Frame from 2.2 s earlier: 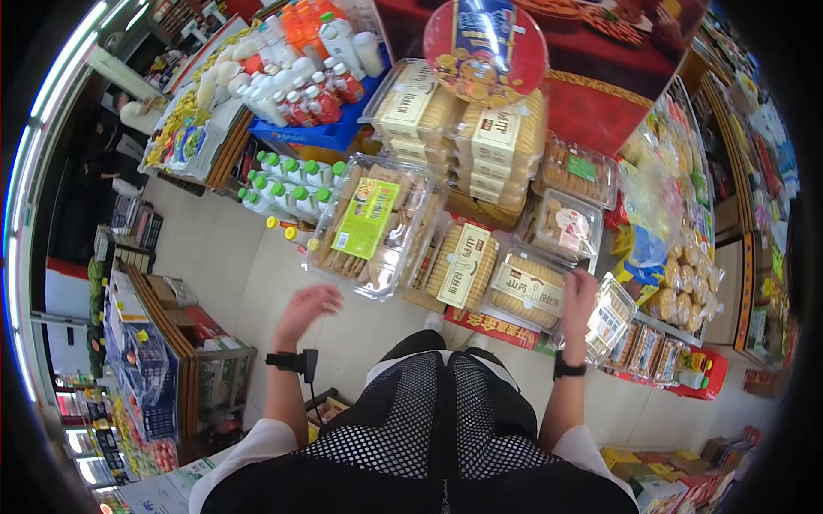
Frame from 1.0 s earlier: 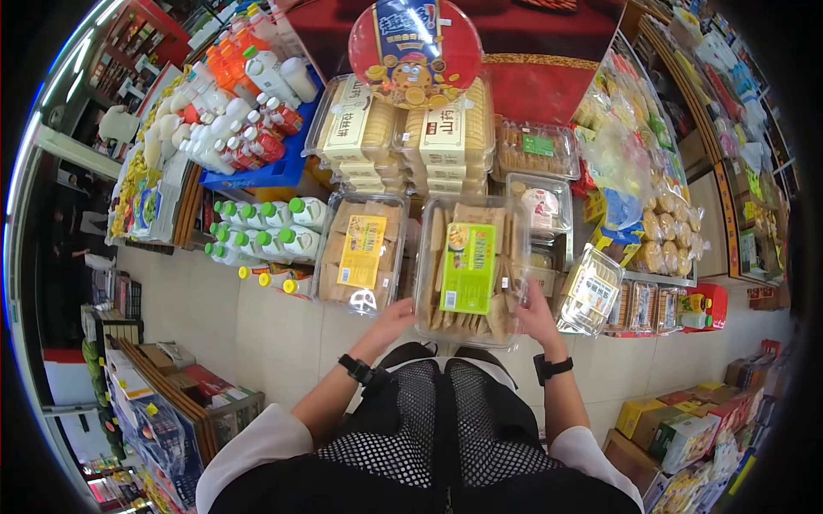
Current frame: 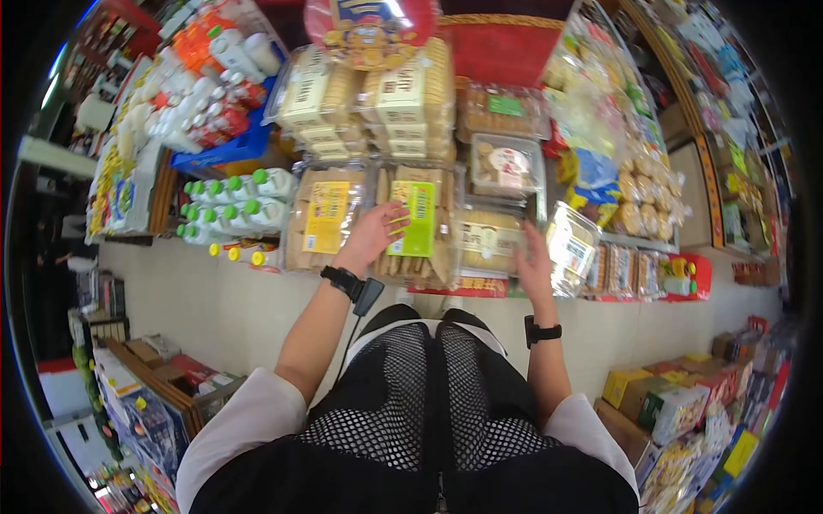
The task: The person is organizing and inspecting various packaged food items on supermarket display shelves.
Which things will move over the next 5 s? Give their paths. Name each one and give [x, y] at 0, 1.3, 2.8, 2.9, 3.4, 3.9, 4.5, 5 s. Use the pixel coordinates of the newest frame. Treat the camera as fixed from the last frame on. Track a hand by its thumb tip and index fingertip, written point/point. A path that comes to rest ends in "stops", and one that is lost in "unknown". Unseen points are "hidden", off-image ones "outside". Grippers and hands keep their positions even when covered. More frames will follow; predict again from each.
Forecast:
small clear biscuit box with white label: [571, 249] [495, 234] [471, 239] stops
clear biscuit box with yellow label: [327, 218] [327, 218] [327, 218] [327, 218] [327, 218] [320, 216] [317, 212] [263, 178]
left hand: [391, 209]/[399, 204] [465, 255]/[471, 248] [241, 239]/[246, 231] [231, 232]/[234, 225] [235, 200]/[242, 196] [311, 229]/[309, 208] [324, 241]/[321, 215] [260, 88]/[272, 72]
right hand: [519, 251]/[528, 224] [511, 255]/[520, 240] [310, 314]/[310, 309] [279, 313]/[284, 313] [256, 274]/[267, 277] [344, 231]/[355, 201] [330, 245]/[334, 216] [418, 37]/[444, 17]

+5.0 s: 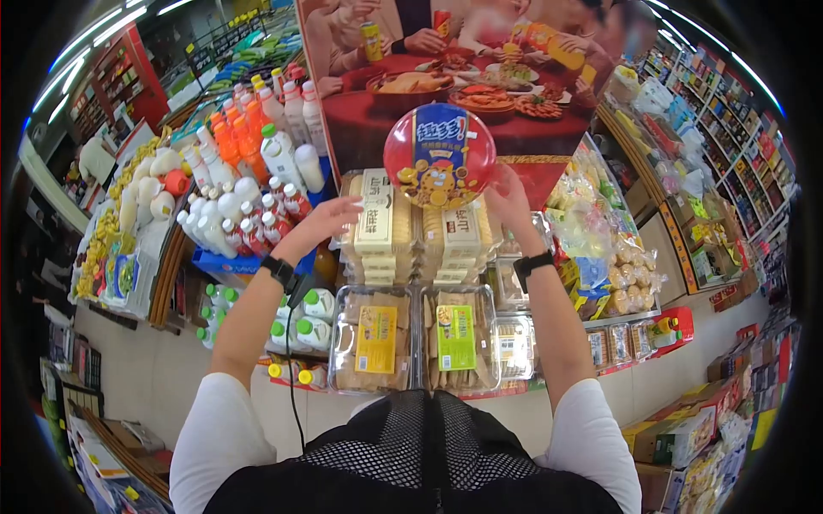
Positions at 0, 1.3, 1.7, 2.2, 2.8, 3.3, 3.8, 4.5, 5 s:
round red cookie tin: [440, 154] [403, 347] [397, 349] [398, 349] [398, 349] hidden hidden hidden hidden
clear yam cracker box with cream label: [379, 212] [379, 212] [379, 212] [378, 210] [371, 220] [388, 326] hidden hidden hidden
clear yam cracker box with cream label: [460, 225] [460, 225] [460, 225] [458, 210] [461, 210] [452, 295] [398, 355] stops
clear yam cracker box with cream label: hidden hidden hidden hidden hidden [434, 265] [434, 265] [450, 242] [457, 218]
left hand: [356, 217]/[361, 201] [370, 345]/[356, 332] [359, 345]/[360, 325] [339, 231]/[343, 232] [331, 242]/[331, 229] [352, 363]/[356, 348] [346, 379]/[349, 366] [343, 272]/[340, 259] [353, 247]/[351, 248]
right hand: [486, 188]/[501, 169] [436, 354]/[451, 331] [434, 346]/[451, 326] [491, 231]/[494, 228] [502, 228]/[495, 231] [517, 328]/[506, 318] [465, 370]/[460, 368] [488, 263]/[489, 261] [487, 241]/[487, 242]

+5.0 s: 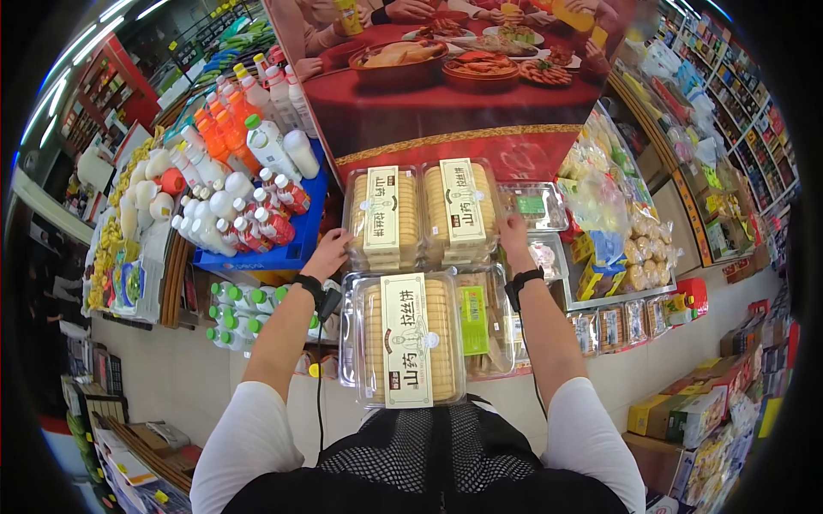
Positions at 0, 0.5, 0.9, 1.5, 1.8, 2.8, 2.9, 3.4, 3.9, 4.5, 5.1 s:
clear yam cracker box with cream label: [383, 208] [384, 197] [390, 282] hidden hidden [410, 342] [408, 337] [401, 332] [359, 275] [380, 215] [376, 214]
clear yam cracker box with cream label: [462, 202] [509, 187] [506, 235] [377, 372] [378, 378] [490, 225] [496, 202] [454, 206] stops
left hand: [353, 234]/[352, 235] [341, 215]/[341, 221] [320, 310]/[320, 317] [324, 373]/[333, 360] [325, 347]/[332, 314] [327, 291]/[323, 255] [339, 329]/[338, 308] [352, 351]/[355, 335] [315, 291]/[324, 279] [340, 207]/[340, 207] [348, 321]/[354, 318]
right hand: [497, 219]/[497, 220] [559, 215]/[558, 216] [584, 265]/[579, 262] [474, 376]/[476, 365] [471, 399]/[473, 385] [550, 248]/[546, 244] [547, 232]/[548, 232] [492, 223]/[496, 227] [568, 263]/[567, 252] [612, 390]/[609, 385] [462, 336]/[458, 334]

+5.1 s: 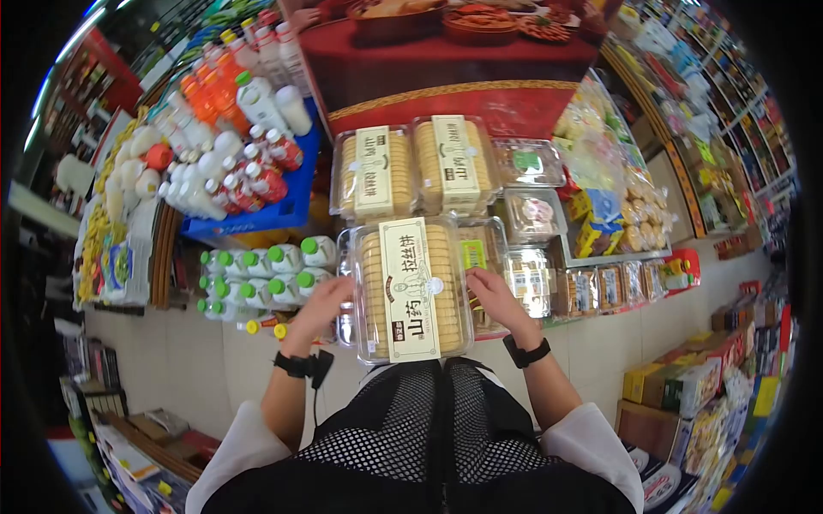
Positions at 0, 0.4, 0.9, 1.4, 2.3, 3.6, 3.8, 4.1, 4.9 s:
round red cookie tin: hidden hidden hidden hidden [407, 322] [405, 298] [403, 298] [397, 239] [416, 68]
clear yam cracker box with cream label: hidden hidden [404, 294] [404, 294] [368, 236] [366, 152] stops
clear yam cracker box with cream label: [409, 288] [407, 292] [449, 157] [460, 141] [456, 149] stops
left hand: [344, 276]/[349, 274] [366, 304]/[362, 282] [402, 163]/[403, 146] [406, 161]/[405, 146] [308, 264]/[306, 238] [367, 300]/[364, 290] [367, 307]/[363, 291] [337, 270]/[327, 241] [365, 89]/[353, 64]
right hand: [466, 283]/[461, 282] [451, 283]/[460, 286] [502, 150]/[498, 144] [496, 160]/[498, 141] [423, 233]/[421, 223] [445, 296]/[449, 278] [441, 302]/[444, 281] [457, 257]/[468, 218] [460, 88]/[473, 62]

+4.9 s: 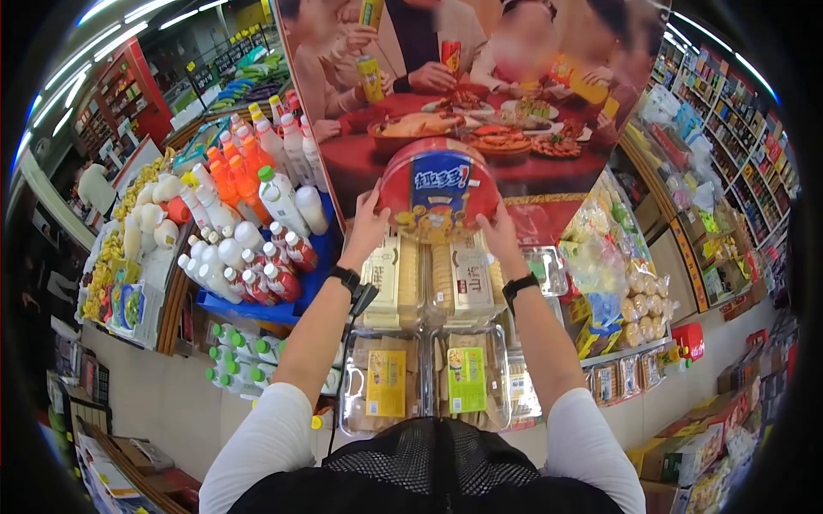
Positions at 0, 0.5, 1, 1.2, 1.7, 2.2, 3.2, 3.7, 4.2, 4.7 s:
left hand: [388, 209]/[379, 181] [390, 226]/[379, 197] [380, 242]/[370, 216] [350, 302]/[354, 286] [365, 402]/[362, 384] [355, 410]/[349, 392] [349, 416]/[344, 408] [480, 426]/[481, 418] [552, 419]/[548, 414] [506, 441]/[500, 434]
right hand: [478, 215]/[493, 187] [482, 216]/[499, 190] [499, 231]/[516, 206] [517, 313]/[528, 279] [495, 399]/[510, 381] [457, 400]/[459, 383] [468, 418]/[467, 410] [565, 423]/[563, 417] [601, 401]/[599, 396] [715, 455]/[724, 449]

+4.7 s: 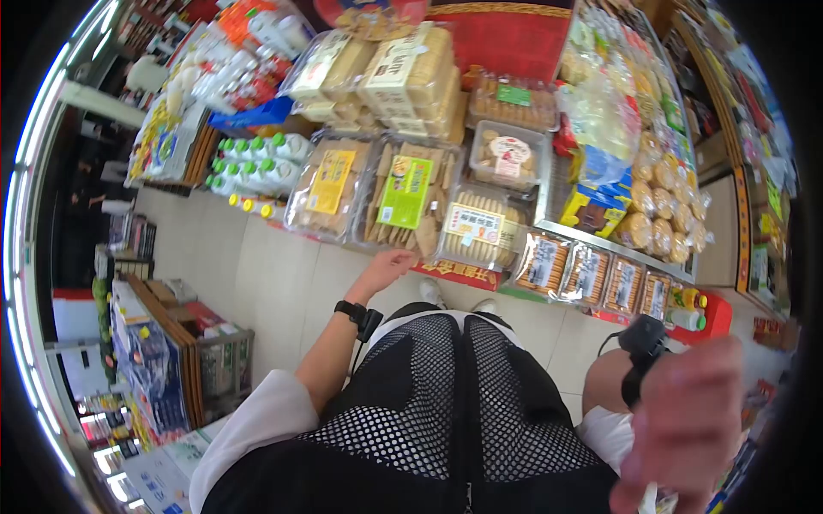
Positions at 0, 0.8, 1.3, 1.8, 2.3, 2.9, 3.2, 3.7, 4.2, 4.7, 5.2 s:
clear biscuit box with yellow label: [331, 184] [331, 184] [330, 182] [336, 185] [332, 185] [328, 197] [320, 201] [331, 181] [389, 189] [406, 188] [403, 188]
left hand: [411, 264]/[413, 257] [348, 268]/[350, 260] [294, 224]/[301, 224] [283, 223]/[286, 221] [281, 224]/[286, 222] [276, 235]/[281, 233] [266, 239]/[271, 236] [259, 225]/[262, 221] [306, 238]/[310, 236] [325, 240]/[331, 236] [321, 237]/[330, 232]
right hand: [612, 494]/[635, 506] [454, 197]/[447, 181] [348, 192]/[349, 186] [365, 139]/[373, 131] [352, 142]/[363, 133] [350, 152]/[359, 144] [344, 152]/[353, 144] [372, 128]/[381, 118] [440, 127]/[452, 119] [444, 128]/[456, 126] [437, 158]/[449, 142]

